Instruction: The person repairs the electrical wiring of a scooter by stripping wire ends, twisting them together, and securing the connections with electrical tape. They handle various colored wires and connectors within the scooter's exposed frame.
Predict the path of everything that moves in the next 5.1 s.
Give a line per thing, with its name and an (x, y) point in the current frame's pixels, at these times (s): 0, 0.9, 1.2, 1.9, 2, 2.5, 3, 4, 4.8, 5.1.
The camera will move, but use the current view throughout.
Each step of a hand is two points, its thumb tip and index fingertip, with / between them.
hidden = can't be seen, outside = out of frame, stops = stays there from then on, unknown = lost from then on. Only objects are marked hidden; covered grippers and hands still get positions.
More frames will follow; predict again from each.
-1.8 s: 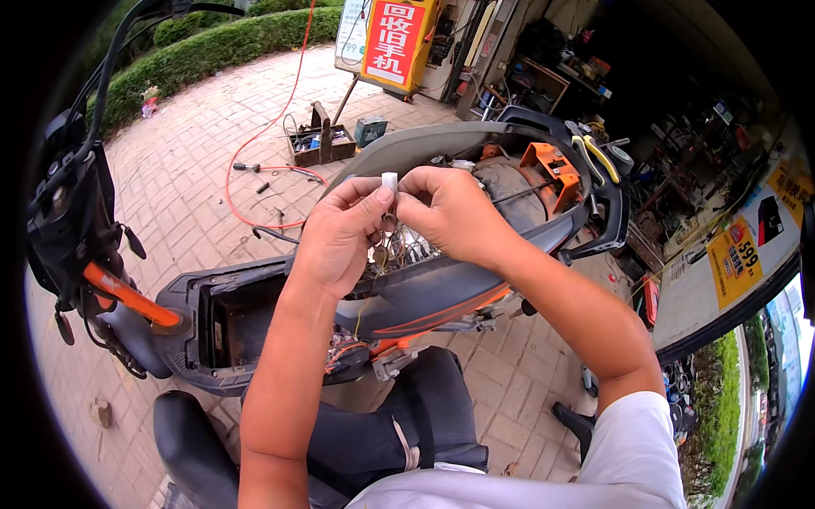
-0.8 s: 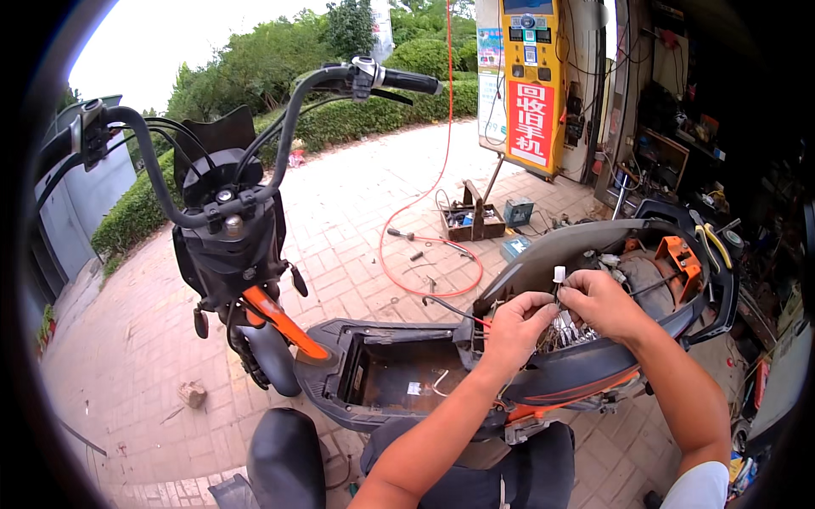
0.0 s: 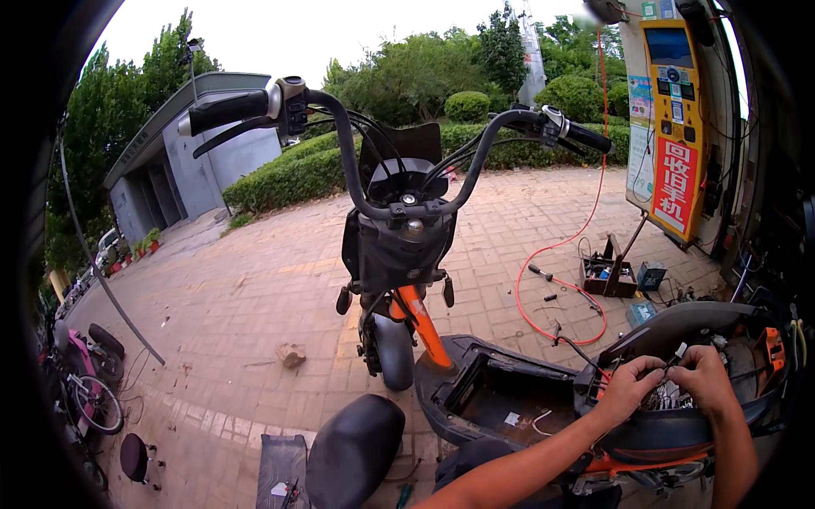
white plastic connector with colored wires: (681, 350) (674, 347) (670, 340) (655, 332) (653, 335) (660, 356) (664, 357) (662, 337) (664, 318) (665, 331)
thin yellow wire: (624, 421) (624, 421) (624, 421) (624, 421) (624, 421) (624, 421) (624, 421) (624, 421) (637, 432) (641, 436)
left hand: (661, 371)/(665, 364) (664, 380)/(666, 373) (659, 375)/(659, 370) (652, 351)/(655, 354) (648, 350)/(649, 351) (653, 368)/(650, 368) (654, 366)/(654, 364) (645, 354)/(655, 362) (626, 363)/(634, 373) (627, 379)/(636, 391)
right hand: (674, 374)/(678, 376) (676, 365)/(676, 370) (671, 355)/(667, 360) (716, 333)/(716, 324) (726, 333)/(728, 325) (734, 327)/(730, 324) (719, 349)/(714, 341) (700, 354)/(705, 349) (701, 372)/(697, 376) (664, 424)/(655, 429)

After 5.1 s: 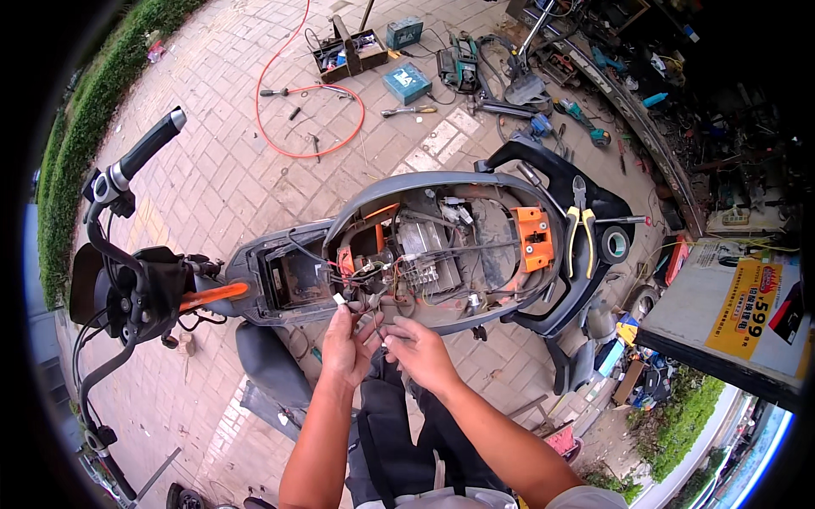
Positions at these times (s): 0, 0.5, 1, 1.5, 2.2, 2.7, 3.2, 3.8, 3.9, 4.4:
white plastic connector with colored wires: (339, 299) (378, 295) (437, 279) stops
thin yellow wire: (385, 333) (407, 338) (428, 327) (457, 322) (468, 301) (467, 294) (467, 291) (454, 296) (455, 291) (457, 284)
left hand: (341, 308)/(358, 306) (386, 310)/(401, 310) (399, 311)/(402, 283) (414, 306)/(410, 290) (414, 300)/(405, 295) (413, 297)/(405, 292) (412, 296)/(405, 289) (480, 340)/(462, 326) (477, 339)/(461, 326) (474, 338)/(461, 328)
right hand: (389, 340)/(396, 319) (403, 343)/(410, 332) (430, 332)/(425, 333) (454, 325)/(457, 324) (467, 306)/(468, 301) (465, 296)/(466, 297) (463, 288)/(462, 298) (452, 290)/(453, 300) (453, 287)/(452, 296) (456, 282)/(453, 288)

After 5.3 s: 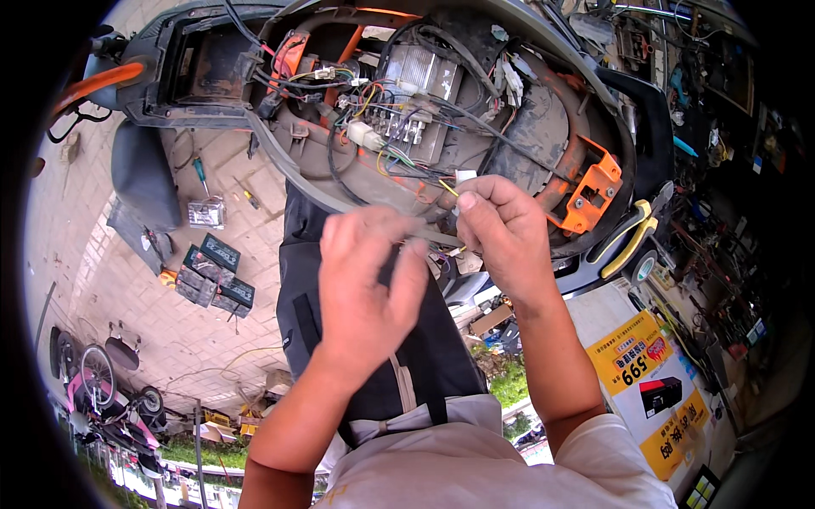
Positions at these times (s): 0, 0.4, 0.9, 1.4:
thin yellow wire: (451, 190) (452, 188) (438, 176) (429, 179)
left hand: (412, 246)/(412, 223) (405, 178)/(412, 159) (407, 178)/(413, 162) (410, 180)/(414, 167)
right hand: (462, 195)/(453, 201) (463, 191)/(453, 199) (447, 175)/(438, 192) (438, 180)/(433, 188)

